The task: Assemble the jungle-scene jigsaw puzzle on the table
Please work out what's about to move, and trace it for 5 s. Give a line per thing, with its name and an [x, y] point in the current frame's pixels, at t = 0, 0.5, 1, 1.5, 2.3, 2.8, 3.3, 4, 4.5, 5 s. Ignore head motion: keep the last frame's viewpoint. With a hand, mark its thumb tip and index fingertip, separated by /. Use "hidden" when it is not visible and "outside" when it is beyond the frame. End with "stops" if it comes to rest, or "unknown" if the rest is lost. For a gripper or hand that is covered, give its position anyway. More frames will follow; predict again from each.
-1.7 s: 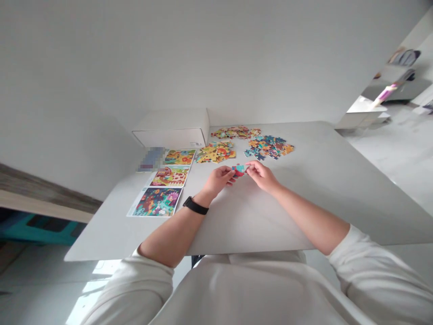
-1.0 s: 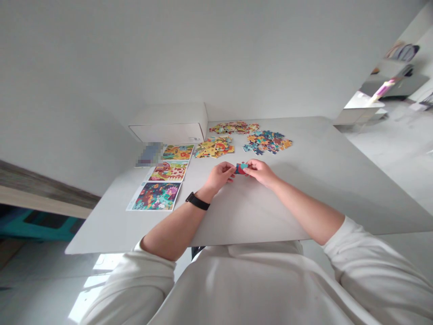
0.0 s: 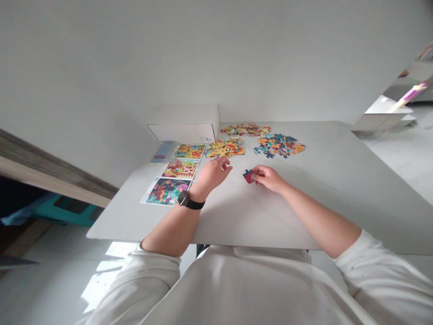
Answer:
red and teal puzzle piece: [249, 176] [248, 178] [249, 178] [248, 178] [239, 177] [239, 178] [238, 183] [218, 182] stops
left hand: [230, 168]/[229, 166] [185, 189]/[181, 183] [193, 190]/[192, 190] [191, 188]/[192, 188] [238, 177]/[238, 177] [235, 176]/[237, 179] [237, 180]/[237, 178] [217, 179]/[214, 180] [217, 168]/[214, 171] [214, 161]/[211, 166]
right hand: [248, 177]/[251, 175] [248, 179]/[251, 177] [248, 179]/[251, 177] [248, 179]/[251, 177] [241, 178]/[246, 178] [245, 175]/[246, 176] [243, 181]/[241, 179] [243, 184]/[239, 182] [254, 175]/[247, 171] [258, 151]/[253, 145]

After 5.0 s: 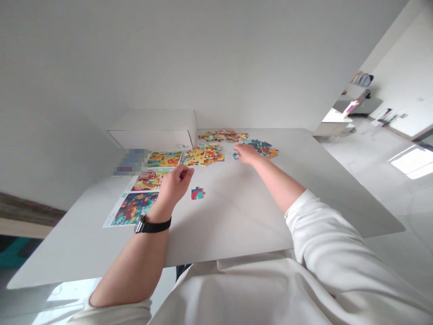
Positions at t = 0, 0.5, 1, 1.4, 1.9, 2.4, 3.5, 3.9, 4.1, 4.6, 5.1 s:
red and teal puzzle piece: [198, 193] [198, 193] [198, 193] [198, 193] hidden hidden [214, 185] [218, 183] [214, 184] [218, 186] [218, 184]
teal leaf-pattern corner puzzle piece: [236, 156] [235, 157] [229, 158] [219, 183] [218, 187] [217, 189] [224, 187] [228, 185] [224, 187] [220, 195] [217, 207]
left hand: [192, 171]/[188, 176] [197, 174]/[195, 177] [199, 175]/[199, 176] [214, 181]/[211, 179] [215, 186]/[214, 185] [211, 184]/[212, 187] [215, 190]/[217, 183] [216, 187]/[218, 180] [216, 181]/[217, 180] [218, 190]/[215, 190] [214, 202]/[212, 202]
right hand: [237, 157]/[232, 152] [236, 162]/[232, 157] [229, 156]/[226, 153] [219, 179]/[220, 173] [218, 187]/[220, 185] [218, 189]/[219, 187] [225, 186]/[227, 186] [228, 184]/[232, 182] [226, 186]/[229, 185] [221, 193]/[225, 191] [224, 187]/[219, 182]

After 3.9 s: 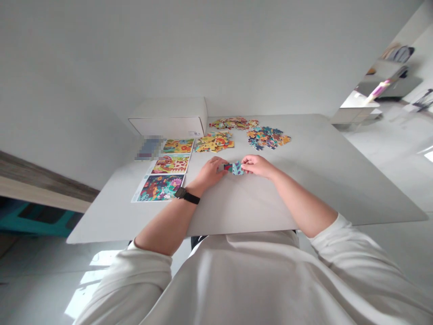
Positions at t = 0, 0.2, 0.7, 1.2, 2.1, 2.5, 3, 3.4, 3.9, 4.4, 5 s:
teal leaf-pattern corner puzzle piece: [237, 169] [234, 171] [230, 178] [227, 189] stops
teal leaf puzzle piece with purple patch: hidden hidden hidden hidden hidden hidden [254, 141] [247, 149] [232, 168] stops
left hand: [226, 171]/[228, 165] [227, 165]/[227, 165] [229, 173]/[225, 174] [224, 184]/[223, 185] [223, 165]/[217, 177] [220, 163]/[215, 174] [220, 163]/[216, 172] [219, 159]/[219, 166] [231, 168]/[227, 171] [224, 166]/[222, 171] [224, 166]/[223, 172]
right hand: [238, 168]/[242, 167] [236, 170]/[239, 170] [231, 176]/[235, 175] [233, 173]/[229, 168] [254, 143]/[251, 141] [255, 145]/[249, 140] [255, 146]/[252, 139] [247, 151]/[249, 148] [233, 173]/[236, 168] [237, 164]/[241, 164] [235, 168]/[236, 166]

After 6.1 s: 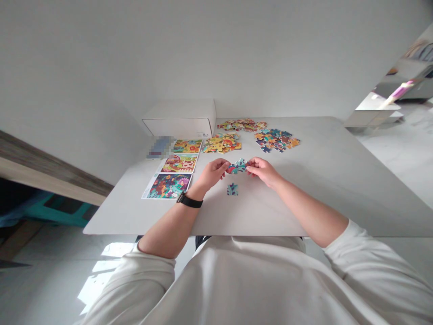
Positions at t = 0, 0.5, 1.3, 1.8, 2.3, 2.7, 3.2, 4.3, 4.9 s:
teal leaf puzzle piece with purple patch: [240, 165] [254, 164] [244, 189] stops
brown puzzle piece: hidden hidden hidden hidden hidden hidden hidden [261, 127] [258, 147]
left hand: [231, 164]/[230, 167] [232, 170]/[233, 171] [234, 185]/[232, 184] [237, 188]/[233, 184] [237, 189]/[233, 186] [233, 163]/[223, 175] [235, 162]/[225, 178] [229, 158]/[230, 173] [234, 160]/[231, 171]
right hand: [244, 169]/[248, 166] [257, 164]/[255, 159] [244, 189]/[244, 185] [245, 190]/[244, 187] [247, 191]/[245, 188] [249, 180]/[248, 179] [271, 157]/[265, 156] [265, 124]/[263, 128] [258, 153]/[260, 155]

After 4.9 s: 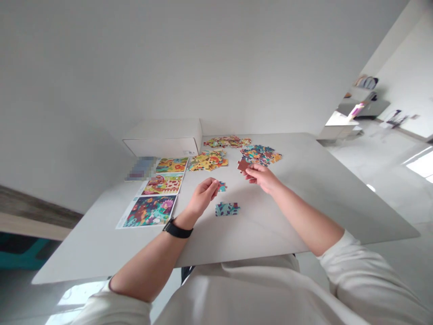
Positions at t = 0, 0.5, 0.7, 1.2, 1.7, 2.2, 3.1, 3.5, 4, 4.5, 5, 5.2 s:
brown puzzle piece: [243, 165] [252, 167] [250, 163] stops
green, orange and brown puzzle piece: hidden hidden hidden [254, 154] [255, 161] [251, 184] [245, 192] [245, 194] [247, 197] [245, 208] stops
left hand: [220, 180]/[219, 190] [221, 181]/[219, 189] [221, 181]/[220, 190] [218, 180]/[217, 190] [219, 181]/[218, 189] [240, 187]/[237, 183] [241, 194]/[238, 195] [241, 194]/[239, 196] [233, 192]/[233, 190] [233, 206]/[233, 201] [233, 209]/[233, 206] [233, 209]/[233, 206]
right hand: [244, 170]/[246, 172] [255, 166]/[254, 167] [254, 160]/[252, 162] [253, 156]/[252, 155] [254, 166]/[259, 165] [250, 188]/[247, 175] [248, 199]/[244, 184] [250, 198]/[244, 192] [252, 202]/[246, 195] [251, 211]/[245, 206] stops

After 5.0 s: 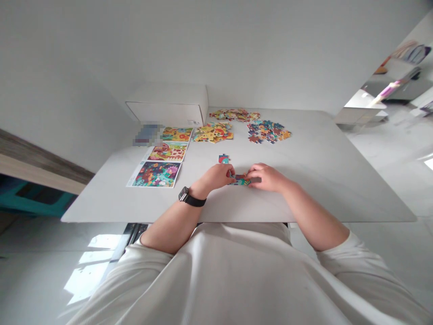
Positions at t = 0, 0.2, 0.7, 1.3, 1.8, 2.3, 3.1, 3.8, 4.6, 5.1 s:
purple and green puzzle piece: hidden hidden hidden hidden [281, 136] [270, 143] [244, 159] [245, 157] [251, 155] [278, 158]
left hand: [233, 181]/[234, 178] [233, 181]/[234, 178] [235, 179]/[233, 178] [235, 158]/[230, 166] [236, 154]/[231, 161] [234, 155]/[232, 160] [243, 163]/[239, 165] [246, 159]/[239, 165] [245, 164]/[243, 165] [245, 168]/[245, 164]
right hand: [248, 186]/[244, 181] [248, 186]/[244, 182] [249, 185]/[243, 182] [273, 151]/[269, 147] [279, 137]/[282, 134] unknown

